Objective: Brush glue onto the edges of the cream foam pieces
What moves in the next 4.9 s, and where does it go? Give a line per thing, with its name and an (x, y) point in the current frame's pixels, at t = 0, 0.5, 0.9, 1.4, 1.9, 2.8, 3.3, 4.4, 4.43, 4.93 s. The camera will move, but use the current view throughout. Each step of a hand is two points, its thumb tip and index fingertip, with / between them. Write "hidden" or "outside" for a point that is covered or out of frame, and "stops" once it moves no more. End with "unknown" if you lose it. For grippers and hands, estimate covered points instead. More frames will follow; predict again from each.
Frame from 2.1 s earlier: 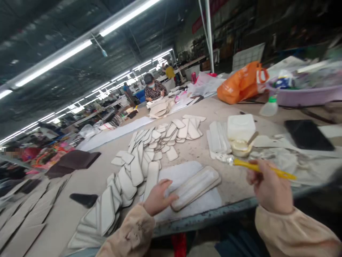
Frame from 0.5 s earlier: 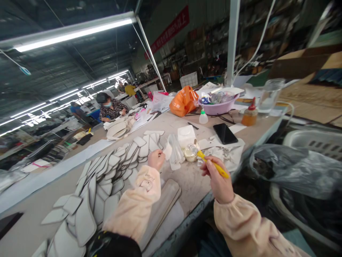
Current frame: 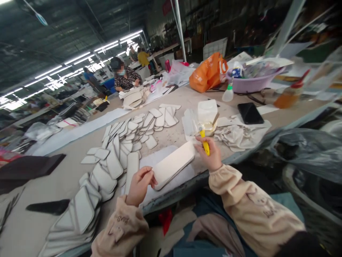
yellow glue brush: (204, 141) (191, 149) (191, 149) (191, 150) (191, 149) (183, 156) (189, 148) (198, 133) stops
cream foam strip: (174, 165) (170, 169) (171, 168) (171, 169) (169, 169) (167, 172) (169, 169) (185, 169) (185, 167) (186, 170)
dark-edged beige panel: (176, 173) (176, 173) (176, 173) (175, 171) (172, 171) (169, 175) (172, 172) (183, 169) (184, 167) (185, 170)
left hand: (153, 172)/(154, 175) (151, 184)/(154, 187) (152, 182)/(154, 186) (154, 183)/(151, 181) (154, 183)/(151, 181) (155, 182)/(153, 178) (153, 183)/(153, 178) (180, 177)/(185, 177) (181, 178)/(187, 178) (188, 197)/(190, 189)
right hand: (197, 146)/(200, 141) (185, 151)/(187, 148) (185, 153)/(187, 148) (185, 153)/(188, 148) (185, 153)/(187, 149) (179, 163)/(179, 160) (186, 153)/(186, 148) (188, 138)/(196, 134) stops

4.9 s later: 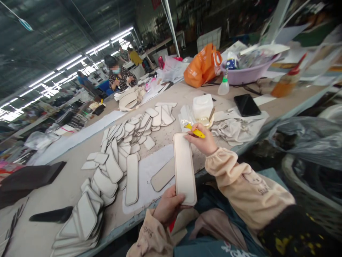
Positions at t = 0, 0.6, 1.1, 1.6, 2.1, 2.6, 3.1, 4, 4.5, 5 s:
yellow glue brush: (194, 131) (188, 136) (184, 145) (184, 144) (169, 169) (162, 175) (189, 151) (185, 156) (181, 168) (188, 147)
cream foam strip: (184, 168) (183, 177) (146, 190) (78, 211) (85, 207) stops
dark-edged beige panel: (184, 168) (183, 177) (145, 191) (78, 212) hidden hidden hidden hidden hidden hidden
dark-edged beige panel: (163, 176) (163, 176) (163, 176) (163, 176) (161, 171) (162, 168) (163, 169) (162, 169) (165, 168) (165, 169)
left hand: (187, 196)/(190, 187) (180, 186)/(187, 186) (138, 204)/(147, 199) (77, 206)/(68, 219) (162, 190)/(151, 174) (161, 189)/(149, 173) (160, 188)/(152, 174) (162, 189)/(153, 172) (162, 189)/(152, 173) (161, 190)/(153, 175)
right hand: (185, 136)/(193, 131) (179, 143)/(187, 139) (178, 146)/(181, 144) (181, 146)/(184, 145) (169, 165)/(169, 169) (160, 172)/(161, 176) (187, 148)/(188, 151) (183, 153)/(184, 157) (178, 168)/(180, 170) (184, 149)/(182, 147)

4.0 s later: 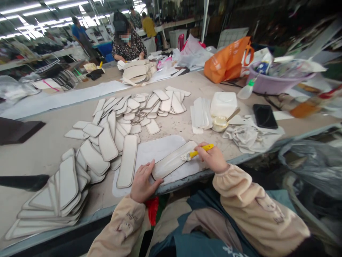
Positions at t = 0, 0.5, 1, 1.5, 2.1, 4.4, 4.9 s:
yellow glue brush: (198, 151) (190, 163) (209, 143) (208, 139) (201, 142) (248, 129) (214, 139)
cream foam strip: hidden hidden hidden hidden hidden (201, 126) (177, 160)
left hand: (161, 179)/(155, 160) (161, 179)/(155, 160) (160, 180)/(155, 163) (156, 174)/(152, 155) (159, 170)/(151, 155) (188, 129)/(185, 129) (153, 161)/(153, 162)
right hand: (197, 148)/(195, 153) (187, 162)/(188, 164) (205, 144)/(201, 141) (204, 141)/(201, 137) (199, 148)/(196, 142) (235, 132)/(237, 126) (205, 143)/(209, 138)

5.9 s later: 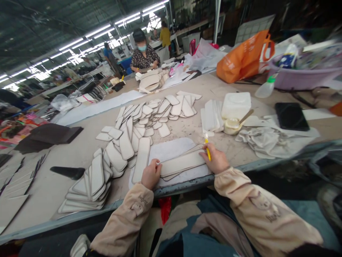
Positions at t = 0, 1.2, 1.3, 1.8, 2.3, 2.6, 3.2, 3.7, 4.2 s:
yellow glue brush: (208, 148) (209, 148) (208, 148) (181, 165) (206, 152) (210, 150) (223, 140) stops
dark-edged beige panel: (182, 166) (181, 164) (181, 164) (181, 163) (182, 163) (183, 163) (183, 164) (194, 174) (199, 180)
cream foam strip: (182, 163) (181, 163) (181, 163) (181, 162) (181, 163) (183, 162) (182, 164) (192, 173) (197, 179)
left hand: (160, 165)/(160, 163) (160, 170)/(161, 163) (160, 170)/(161, 164) (161, 170)/(163, 166) (160, 169)/(162, 165) (160, 170)/(160, 164) (160, 173)/(157, 168) (175, 195)/(174, 183) (188, 201)/(190, 200)
right hand: (202, 152)/(203, 149) (202, 153)/(204, 148) (202, 153)/(203, 148) (179, 175)/(179, 170) (201, 158)/(202, 154) (204, 156)/(206, 149) (210, 148)/(219, 142) (210, 148)/(223, 140) (209, 146)/(222, 143)

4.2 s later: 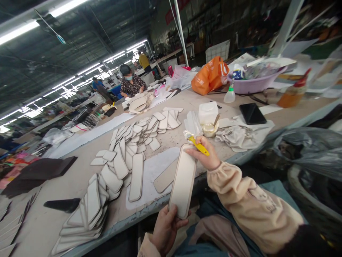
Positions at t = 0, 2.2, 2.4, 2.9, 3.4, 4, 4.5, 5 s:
yellow glue brush: (197, 145) (186, 156) (182, 160) (165, 177) (189, 156) (165, 189) (187, 159) (175, 176)
cream foam strip: (183, 181) hidden (89, 205) stops
right hand: (187, 151)/(197, 145) (182, 156)/(185, 156) (180, 159)/(178, 161) (163, 173)/(164, 178) (187, 154)/(187, 156) (161, 190)/(163, 193) (183, 159)/(184, 160) (173, 175)/(173, 179)

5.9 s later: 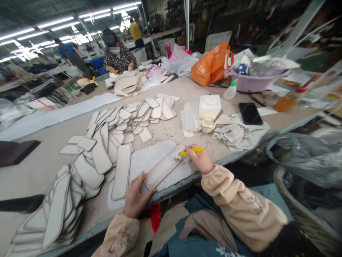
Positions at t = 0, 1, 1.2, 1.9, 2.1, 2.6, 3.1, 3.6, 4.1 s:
yellow glue brush: (190, 151) (188, 157) (201, 144) (253, 125) (255, 125) (251, 127) (228, 125) (200, 140) (187, 146)
cream foam strip: (186, 127) (186, 127) (186, 127) (186, 129) (186, 130) (188, 129) (177, 139) (168, 160) (165, 163)
left hand: (154, 188)/(145, 173) (153, 188)/(146, 172) (148, 177)/(145, 166) unknown
right hand: (186, 149)/(183, 154) (187, 153)/(184, 158) (203, 139)/(196, 144) (259, 119)/(246, 121) (260, 118)/(247, 121) (254, 119)/(241, 121) (218, 129)/(220, 121) (191, 143)/(197, 140) (183, 148)/(184, 147)

